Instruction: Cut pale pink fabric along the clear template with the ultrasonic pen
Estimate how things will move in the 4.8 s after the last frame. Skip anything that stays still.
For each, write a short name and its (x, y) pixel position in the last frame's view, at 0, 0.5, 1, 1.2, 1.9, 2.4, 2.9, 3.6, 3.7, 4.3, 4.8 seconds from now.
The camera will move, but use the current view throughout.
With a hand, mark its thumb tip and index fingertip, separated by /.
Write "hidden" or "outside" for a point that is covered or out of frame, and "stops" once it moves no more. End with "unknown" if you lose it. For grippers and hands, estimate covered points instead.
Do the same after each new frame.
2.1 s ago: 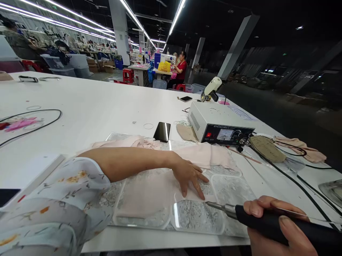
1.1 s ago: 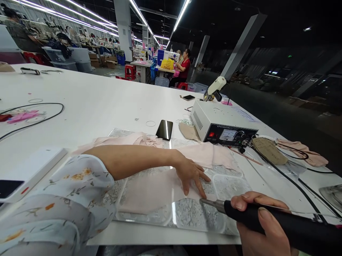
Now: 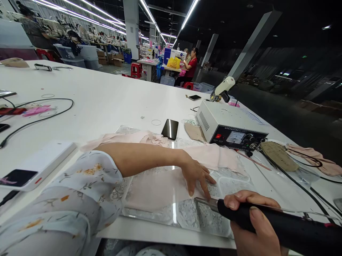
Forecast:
black ultrasonic cutting pen: (273, 223) (291, 230) outside outside (326, 246) (311, 235) (316, 245) (312, 255) (311, 255) (312, 254) (308, 238)
pale pink fabric piece: (163, 189) (166, 192) (186, 193) (188, 196) (186, 196) (189, 194) (189, 193) (188, 192) stops
left hand: (191, 197)/(208, 200) (200, 188)/(204, 187) (193, 209)/(202, 201) (192, 209)/(201, 198) (189, 209)/(199, 198) (197, 202)/(211, 195) (197, 200)/(212, 194) (197, 200)/(208, 194) (199, 201)/(208, 194) stops
right hand: (249, 204)/(250, 203) (276, 213)/(276, 209) (328, 251)/(326, 245) (309, 236)/(308, 231) (296, 222)/(293, 217) (281, 211)/(276, 205) (278, 217)/(277, 210) (278, 222)/(277, 215) (278, 222)/(278, 216) (278, 222)/(277, 216) (274, 209)/(278, 206)

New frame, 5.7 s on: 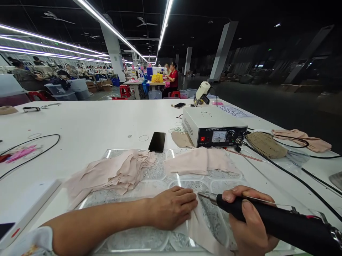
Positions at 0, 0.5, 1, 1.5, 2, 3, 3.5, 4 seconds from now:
black ultrasonic cutting pen: (271, 220) (264, 212) (294, 238) (308, 247) (312, 252) (321, 249) (291, 219) (290, 220)
left hand: (193, 217)/(200, 204) (192, 217)/(200, 204) (192, 219)/(203, 203) (193, 221)/(202, 209) (194, 227)/(203, 209) (196, 232)/(201, 210) (195, 235)/(202, 212) (198, 242)/(206, 218)
right hand: (242, 199)/(248, 197) (239, 193)/(242, 193) (264, 215)/(263, 211) (267, 219)/(264, 213) (269, 223)/(264, 216) (276, 218)/(273, 212) (249, 195)/(249, 192) (249, 195)/(251, 193)

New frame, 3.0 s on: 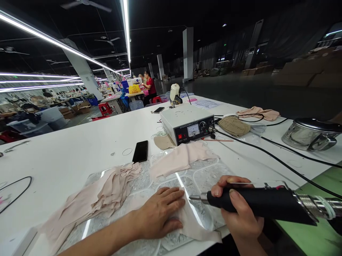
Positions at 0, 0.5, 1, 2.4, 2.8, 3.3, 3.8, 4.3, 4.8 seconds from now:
black ultrasonic cutting pen: (259, 202) (241, 187) (242, 188) (243, 191) (251, 198) (251, 199) (249, 198) (268, 210) (280, 218)
pale pink fabric piece: (165, 210) (163, 210) (164, 211) (164, 212) (164, 213) (165, 212) (165, 212) (165, 214) (166, 217)
left hand: (183, 228)/(187, 205) (183, 231)/(188, 207) (186, 237)/(191, 211) (185, 237)/(192, 211) (186, 237)/(192, 211) (186, 236)/(191, 212) (187, 237)/(193, 212) (185, 235)/(191, 211) (189, 241)/(194, 219)
right hand: (230, 189)/(229, 185) (212, 177)/(213, 175) (214, 177)/(215, 175) (214, 182)/(215, 182) (222, 188)/(222, 186) (219, 188)/(220, 189) (217, 188)/(219, 189) (239, 198)/(235, 196) (249, 206)/(242, 204)

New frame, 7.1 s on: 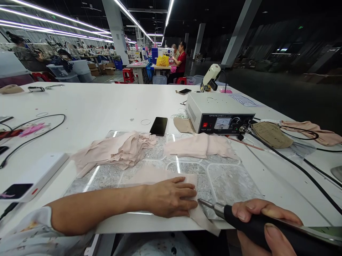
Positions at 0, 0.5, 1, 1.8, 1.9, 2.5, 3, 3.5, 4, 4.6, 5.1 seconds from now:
black ultrasonic cutting pen: (274, 233) (292, 237) (310, 247) outside (314, 255) (289, 232) (279, 227) (283, 231) (287, 234) (287, 234) (292, 236)
pale pink fabric piece: (168, 190) (169, 181) (170, 182) (172, 183) (172, 184) (169, 184) (166, 185) (167, 186) (167, 185) stops
left hand: (190, 218)/(196, 207) (185, 200)/(193, 193) (187, 201)/(193, 200) (191, 209)/(199, 208) (192, 210)/(199, 208) (191, 211)/(197, 209) (190, 213)/(195, 209) (191, 216)/(196, 209) (194, 225)/(202, 211) (198, 231)/(205, 208) (198, 231)/(206, 213)
right hand: (267, 220)/(269, 217) (284, 221)/(286, 218) (296, 227)/(296, 224) (311, 255)/(298, 238) (306, 245)/(296, 233) (280, 219)/(279, 211) (273, 215)/(274, 208) (272, 221)/(275, 214) stops

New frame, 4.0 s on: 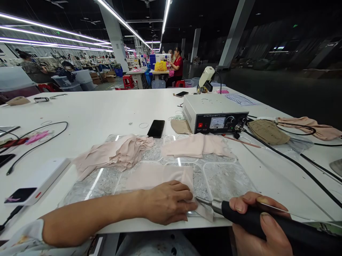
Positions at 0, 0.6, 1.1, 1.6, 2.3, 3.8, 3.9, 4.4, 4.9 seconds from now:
black ultrasonic cutting pen: (273, 225) (274, 225) (279, 228) (280, 231) (277, 232) (265, 200) (265, 200) (271, 213) (269, 212)
left hand: (189, 223)/(197, 209) (193, 229)/(200, 206) (193, 229)/(201, 211) (193, 233)/(201, 212) (194, 235)/(202, 212) (191, 237)/(200, 212) stops
right hand: (261, 212)/(263, 207) (261, 214)/(264, 206) (262, 214)/(265, 207) (274, 223)/(276, 214) (272, 221)/(273, 215) (236, 183)/(238, 178) (236, 182)/(238, 177) (250, 198)/(251, 192) (247, 198)/(248, 193)

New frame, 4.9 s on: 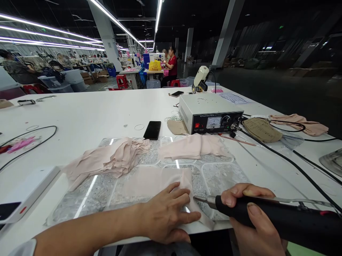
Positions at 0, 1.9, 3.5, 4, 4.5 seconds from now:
black ultrasonic cutting pen: (271, 217) hidden hidden (275, 205) (297, 219)
pale pink fabric piece: (161, 188) (124, 222) (100, 230) stops
pale pink fabric piece: (182, 148) (182, 148) hidden (182, 149) (182, 187)
left hand: (192, 245)/(201, 217) (141, 193)/(148, 183) unknown

